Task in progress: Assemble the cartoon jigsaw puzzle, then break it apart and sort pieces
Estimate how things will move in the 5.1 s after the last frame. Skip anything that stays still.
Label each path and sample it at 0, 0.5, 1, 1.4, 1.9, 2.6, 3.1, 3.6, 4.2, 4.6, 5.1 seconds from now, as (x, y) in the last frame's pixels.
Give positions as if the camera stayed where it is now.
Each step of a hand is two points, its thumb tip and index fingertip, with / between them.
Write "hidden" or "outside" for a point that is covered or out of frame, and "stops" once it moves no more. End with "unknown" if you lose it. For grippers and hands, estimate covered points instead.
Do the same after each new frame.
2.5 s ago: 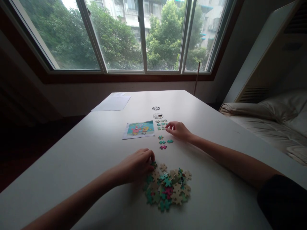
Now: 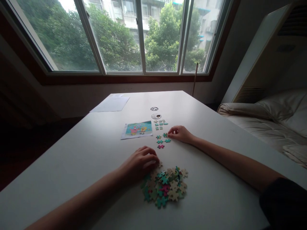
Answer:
pale blue puzzle piece with beige back: (160, 165) (159, 163) (156, 156) (154, 151) (155, 153) (171, 136) (167, 145) stops
teal-green puzzle piece: hidden hidden hidden hidden hidden hidden hidden hidden hidden (162, 173) (162, 161)
left hand: (157, 164)/(161, 164) (157, 164)/(160, 162) (153, 155)/(154, 158) (151, 151)/(151, 155) (152, 151)/(152, 154) (152, 154)/(154, 156) (152, 154)/(153, 158) (152, 155)/(154, 158) (163, 180)/(166, 174) (162, 177)/(164, 175) (163, 162)/(159, 161)
right hand: (169, 135)/(168, 135) (167, 134)/(166, 134) (167, 134)/(166, 135) (159, 152)/(157, 150) (161, 153)/(159, 152) (176, 139)/(175, 139) (172, 146)/(171, 146) (172, 147)/(169, 146) (172, 145)/(170, 145) (170, 150)/(168, 150) (168, 163)/(166, 160)

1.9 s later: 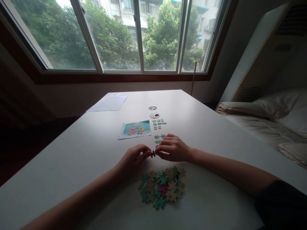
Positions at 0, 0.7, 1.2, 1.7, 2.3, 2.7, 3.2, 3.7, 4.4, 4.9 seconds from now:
pale blue puzzle piece with beige back: (153, 153) (169, 136) (166, 146) stops
teal-green puzzle piece: hidden hidden hidden hidden hidden (159, 175) (160, 162) (162, 164) (160, 156) (169, 139)
left hand: (150, 152)/(150, 155) (149, 154)/(152, 157) (150, 155)/(151, 159) (150, 156)/(152, 159) (161, 182)/(164, 175) (160, 178)/(162, 176) (161, 163)/(157, 162) (162, 164)/(158, 163) (158, 156)/(156, 161) (156, 163)/(158, 161)
right hand: (159, 154)/(157, 153) (174, 139)/(173, 139) (171, 146)/(170, 146) (170, 147)/(168, 146) (170, 146)/(168, 145) (169, 150)/(166, 150) (166, 164)/(164, 161) (167, 166)/(166, 165) (165, 159)/(166, 156) (173, 141)/(173, 141)

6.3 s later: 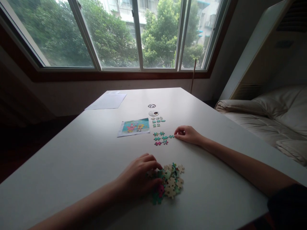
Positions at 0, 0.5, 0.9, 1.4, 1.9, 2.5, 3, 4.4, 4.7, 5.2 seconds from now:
teal puzzle edge piece: hidden (162, 180) (161, 166) (158, 158) (159, 158) (168, 137) (170, 130) (167, 121) stops
pink puzzle piece with beige back: hidden hidden hidden hidden hidden (150, 173) (150, 172) (152, 160) (155, 160) (157, 155)
left hand: (160, 181)/(162, 173) (160, 181)/(163, 179) (159, 165)/(158, 165) (157, 159)/(153, 155) (157, 161)/(154, 160) (146, 173)/(149, 172) (150, 180)/(154, 177) (152, 161)/(154, 161) (154, 161)/(156, 160) (155, 161)/(157, 155)
right hand: (176, 136)/(176, 136) (178, 137)/(176, 137) (176, 136)/(175, 136) (163, 159)/(162, 156) (165, 156)/(164, 155) (172, 139)/(171, 138) (173, 130)/(173, 131) (168, 135)/(166, 136) (163, 158)/(162, 158) (161, 157)/(160, 157)

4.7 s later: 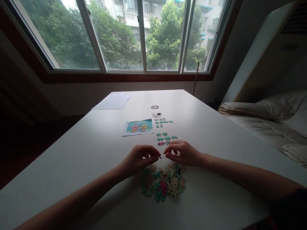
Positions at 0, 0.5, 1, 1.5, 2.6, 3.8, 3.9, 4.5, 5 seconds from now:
pink puzzle piece with beige back: (160, 157) (161, 153) (161, 152) (174, 131) (174, 142) stops
green puzzle edge piece: (153, 169) (153, 169) (153, 169) (153, 169) (153, 166) (161, 158) stops
left hand: (159, 158)/(160, 158) (159, 158)/(161, 153) (159, 158)/(161, 151) (151, 165)/(155, 162) (151, 169)/(156, 167) (158, 157)/(157, 159) (158, 156)/(157, 158) (159, 159)/(158, 161) (158, 159)/(159, 162)
right hand: (167, 156)/(166, 156) (165, 155)/(164, 155) (166, 154)/(165, 154) (180, 133)/(178, 133) (179, 142)/(177, 141) (167, 158)/(165, 157) (167, 160)/(164, 160) (166, 157)/(166, 158) (167, 158)/(167, 158)

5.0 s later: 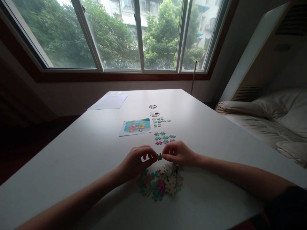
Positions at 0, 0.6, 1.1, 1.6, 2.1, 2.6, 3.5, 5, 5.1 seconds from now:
green puzzle edge piece: (160, 157) (174, 127) (172, 128) (167, 127) (163, 125) stops
teal puzzle piece: (144, 172) (144, 172) (144, 171) (144, 168) (145, 161) (145, 163) (149, 158) (157, 152) (158, 151)
left hand: (155, 159)/(156, 161) (144, 166)/(149, 165) (141, 174)/(148, 171) (145, 170)/(147, 171) (143, 164)/(145, 162) (142, 164)/(148, 164) (148, 160)/(150, 158) (157, 153)/(153, 153) (157, 154)/(153, 154)
right hand: (164, 157)/(164, 157) (176, 128)/(177, 130) (175, 130)/(175, 131) (170, 128)/(170, 130) (164, 125)/(166, 124) (165, 123)/(165, 123) (168, 144)/(166, 144) (161, 156)/(162, 155) (161, 155)/(162, 155)

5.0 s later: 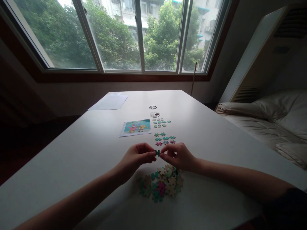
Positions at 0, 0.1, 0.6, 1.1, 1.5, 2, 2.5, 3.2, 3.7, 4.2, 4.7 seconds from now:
teal puzzle piece: (158, 153) (158, 152) (163, 142) (170, 129) (174, 129) (180, 133) (178, 135) stops
beige-backed puzzle piece: (147, 180) (147, 180) (147, 180) (147, 180) (146, 174) (150, 158) stops
teal puzzle piece: hidden hidden hidden (147, 191) (145, 183) (148, 162) (149, 162) (149, 162) (149, 166) (150, 169) (150, 169)
dark teal puzzle piece: hidden hidden hidden hidden (141, 180) (144, 162) (144, 162) (145, 162) (143, 165) (143, 167) (152, 159)
left hand: (157, 154)/(154, 154) (157, 154)/(153, 155) (155, 160)/(155, 156) (138, 184)/(144, 180) (138, 177)/(141, 177) (142, 161)/(141, 161) (141, 162)/(141, 159) (145, 164)/(151, 159) (142, 166)/(147, 162) (138, 169)/(138, 170) (151, 159)/(152, 161)
right hand: (162, 157)/(162, 156) (162, 156)/(162, 156) (167, 143)/(168, 146) (174, 131)/(173, 133) (177, 129)/(178, 132) (182, 133)/(184, 135) (180, 136)/(181, 135) (181, 137)/(179, 136) (180, 136)/(179, 136) (180, 134)/(178, 134) (165, 162)/(163, 159)

